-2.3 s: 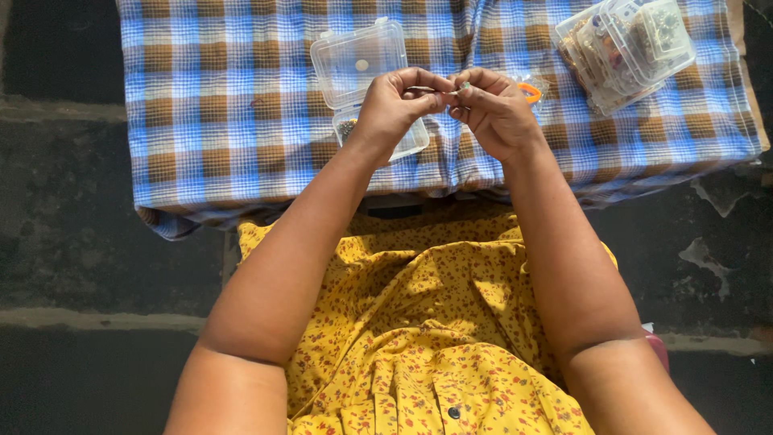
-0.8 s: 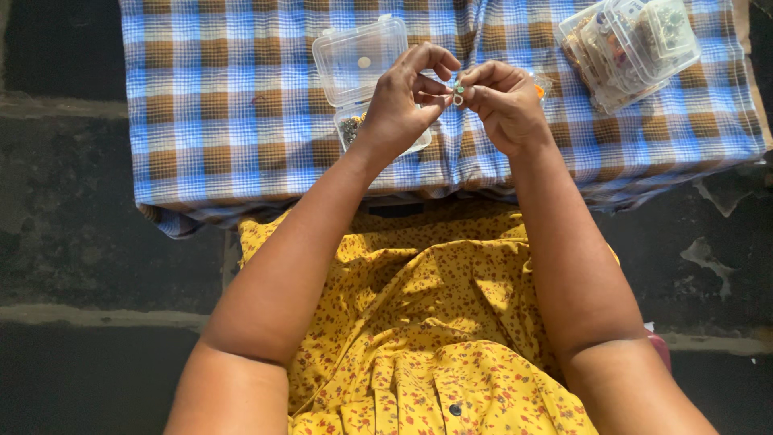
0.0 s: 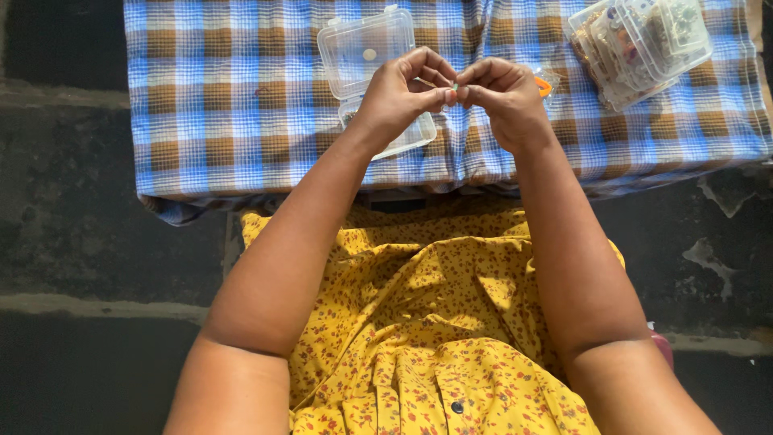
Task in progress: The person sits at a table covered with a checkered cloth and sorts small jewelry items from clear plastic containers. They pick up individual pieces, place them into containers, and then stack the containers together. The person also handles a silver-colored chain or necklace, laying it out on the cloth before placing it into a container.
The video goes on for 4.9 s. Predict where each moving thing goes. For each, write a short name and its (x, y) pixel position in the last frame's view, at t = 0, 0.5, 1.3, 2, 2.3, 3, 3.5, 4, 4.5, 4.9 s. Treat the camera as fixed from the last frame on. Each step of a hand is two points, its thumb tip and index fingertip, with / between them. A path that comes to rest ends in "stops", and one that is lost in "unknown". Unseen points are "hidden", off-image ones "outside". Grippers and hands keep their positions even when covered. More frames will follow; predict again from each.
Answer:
small gold earring: hidden hidden (507, 127) (476, 115) (455, 93) (456, 88) (457, 89) (454, 87) hidden hidden
left hand: (452, 91)/(449, 81) (403, 117)/(403, 108) (427, 114)/(413, 109) (438, 96)/(435, 89) (448, 101)/(446, 87) (450, 92)/(445, 90) (451, 94)/(446, 92) (447, 90)/(441, 89) (367, 121)/(373, 112) (403, 121)/(391, 113)
right hand: (464, 87)/(463, 80) (441, 106)/(437, 98) (519, 112)/(528, 76) (478, 117)/(478, 105) (454, 103)/(461, 87) (453, 99)/(458, 89) (456, 102)/(457, 91) (455, 96)/(455, 87) (491, 80)/(492, 73) (529, 78)/(535, 68)

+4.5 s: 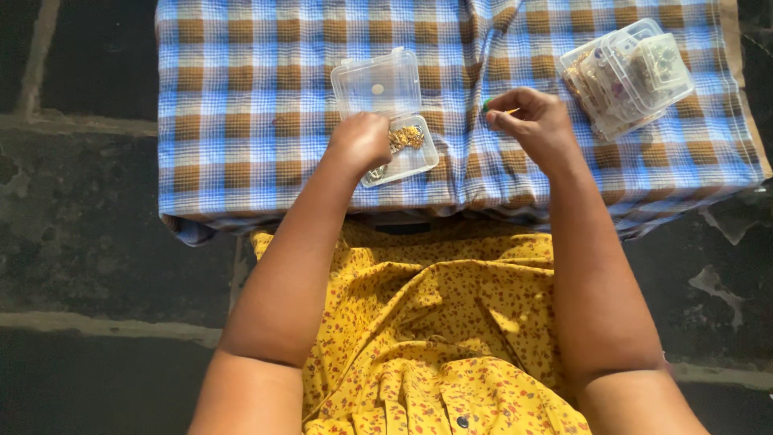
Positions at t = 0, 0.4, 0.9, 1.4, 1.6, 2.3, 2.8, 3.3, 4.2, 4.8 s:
green ring-shaped earrings in packet: (487, 106) (487, 106) (487, 106) (479, 104) (478, 110) (477, 111) (421, 159) stops
orange ring-shaped earrings in packet: (512, 112) (512, 112) (507, 122) (490, 112) hidden hidden hidden (396, 158) (405, 156) (406, 155)
left hand: (374, 148)/(380, 139) (408, 148)/(397, 141) (437, 145)/(427, 138) (422, 111)/(416, 110) (411, 98)/(409, 97) (411, 100)/(407, 100) (415, 105)/(408, 103) (398, 118)/(404, 116) (393, 121)/(396, 119) (388, 128)/(392, 115)
right hand: (489, 111)/(491, 105) (526, 109)/(531, 100) (500, 132)/(512, 115) (481, 117)/(485, 103) (495, 111)/(490, 103) (489, 112)/(486, 107) (430, 143)/(413, 120) (413, 158)/(404, 147) (422, 140)/(420, 138) (420, 142)/(418, 140)

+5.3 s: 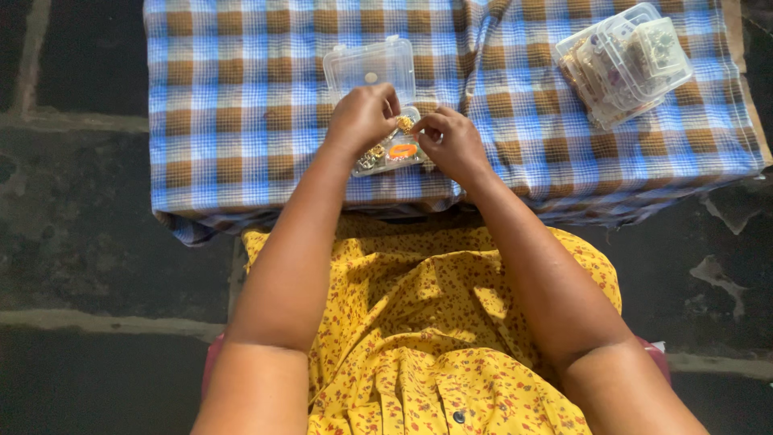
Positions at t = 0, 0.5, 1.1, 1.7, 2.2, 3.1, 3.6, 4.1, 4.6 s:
gold beaded dangling earring: (405, 123) (413, 126) (431, 120) (436, 117) (435, 119) (426, 118) (410, 126) (400, 129) (400, 129)
left hand: (393, 121)/(392, 115) (414, 112)/(414, 105) (428, 103)/(429, 100) (427, 107)/(433, 101) (426, 114)/(430, 107) (417, 108)/(426, 106) (407, 112)/(412, 105) (380, 134)/(385, 124) (384, 143)/(389, 132)
right hand: (418, 134)/(415, 132) (425, 127)/(421, 123) (442, 117)/(436, 111) (444, 117)/(441, 114) (440, 120)/(435, 113) (437, 121)/(431, 115) (427, 126)/(424, 121) (433, 164)/(404, 161) (441, 139)/(412, 136)

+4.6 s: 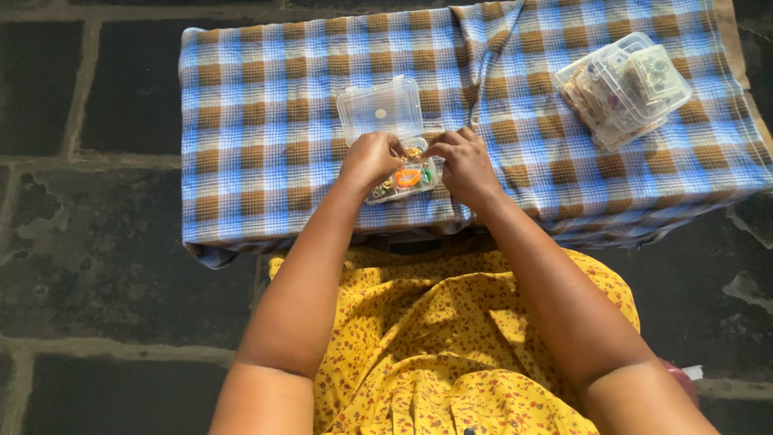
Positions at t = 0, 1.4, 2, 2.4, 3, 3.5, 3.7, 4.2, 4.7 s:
gold beaded dangling earring: (412, 152) (400, 152) (405, 155) (407, 155) (429, 145) (434, 141) (437, 143) (440, 143) (435, 139)
left hand: (398, 166)/(402, 156) (406, 132)/(405, 139) (406, 160)/(395, 148) (402, 153)/(395, 144) (424, 146)/(423, 145) (418, 130)/(426, 121) (427, 136)/(433, 126) (435, 137)/(437, 128) (429, 130)/(432, 125)
right hand: (452, 161)/(424, 159) (430, 164)/(412, 156) (435, 150)/(425, 145) (433, 149)/(425, 145) (439, 139)/(434, 129) (449, 138)/(447, 128) (446, 140)/(441, 128) stops

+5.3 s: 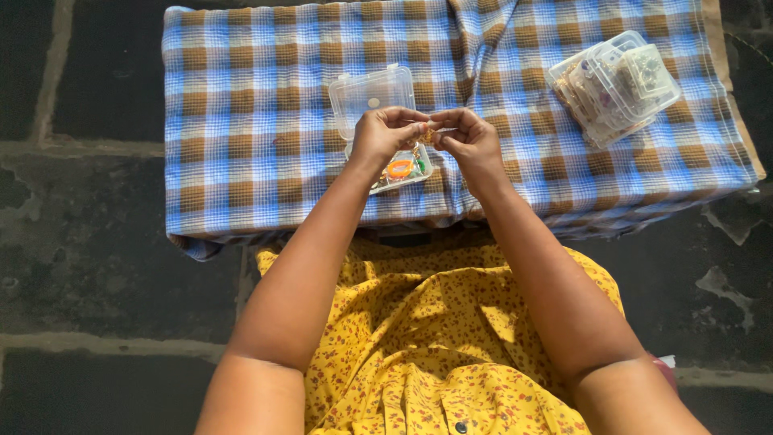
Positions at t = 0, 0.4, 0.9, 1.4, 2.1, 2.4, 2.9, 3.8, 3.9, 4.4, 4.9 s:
clear hinged box of mixed earrings: (382, 137) (382, 137) (382, 137) (382, 137) (382, 137) (382, 137) (383, 135) (440, 199) (439, 200) (435, 202) (437, 193)
gold beaded dangling earring: (429, 135) (429, 136) (405, 123) (373, 123) (408, 145) (406, 146) (406, 146) hidden hidden hidden hidden
left hand: (424, 124)/(426, 119) (426, 127)/(427, 118) (401, 104)/(404, 106) (361, 80)/(374, 109) (402, 134)/(407, 129) (363, 98)/(371, 102) (344, 102)/(331, 86) (404, 212)/(406, 188) (411, 219)/(409, 190) (413, 217)/(410, 187) (413, 210)/(414, 186)
right hand: (438, 136)/(436, 119) (435, 135)/(435, 119) (447, 118)/(444, 111) (444, 119)/(440, 113) (440, 123)/(436, 116) (436, 129)/(431, 119) (424, 151)/(422, 130) (482, 209)/(474, 186) (478, 205)/(469, 191) (461, 212)/(465, 199) (462, 210)/(466, 198)

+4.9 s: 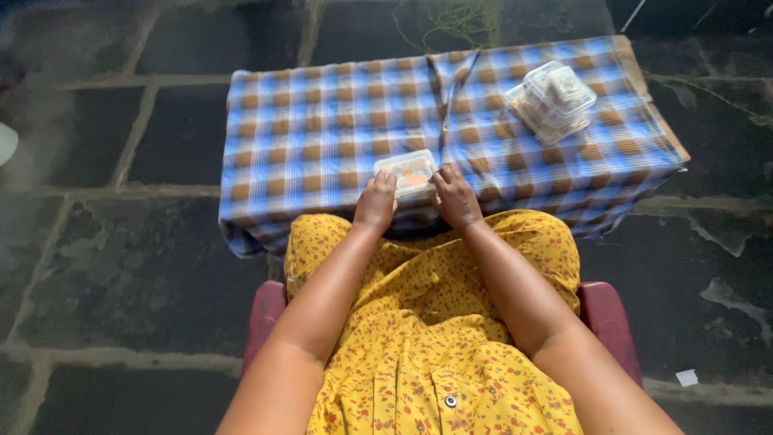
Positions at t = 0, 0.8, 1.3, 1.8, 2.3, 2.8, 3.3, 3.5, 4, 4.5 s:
clear hinged box of mixed earrings: (407, 173) (414, 175) (414, 154) (366, 141) (357, 146) (348, 145) (340, 145) stops
clear box of silver jewelry on white cards: (562, 89) (554, 95) (555, 93) (430, 149) (407, 177) (407, 177) (407, 177) (407, 177) (407, 176) (393, 159)
small clear box of colorful jewelry: (546, 110) (546, 110) (546, 110) (546, 110) (546, 110) (547, 100) (456, 140) (449, 153) (449, 145) (449, 145)
long clear box with gold necklace: (534, 117) (534, 117) (534, 117) (534, 117) (534, 117) (534, 117) (534, 117) (534, 117) (538, 108) (515, 115)
left hand: (395, 200)/(393, 178) (408, 215)/(395, 160) (410, 193)/(391, 149) (381, 166)/(342, 141) (377, 169)/(339, 140) (393, 163)/(364, 134) (420, 210)/(408, 151) (416, 212)/(409, 153) (414, 207)/(410, 155) (408, 180)/(383, 144)
right hand: (432, 192)/(433, 181) (537, 118)/(592, 74) (539, 109)/(578, 80) (430, 175)/(441, 132) (438, 167)/(457, 125) (531, 123)/(580, 97) (468, 169)/(483, 136) (470, 182)/(477, 155) (526, 144)/(581, 103) (511, 140)/(543, 109)

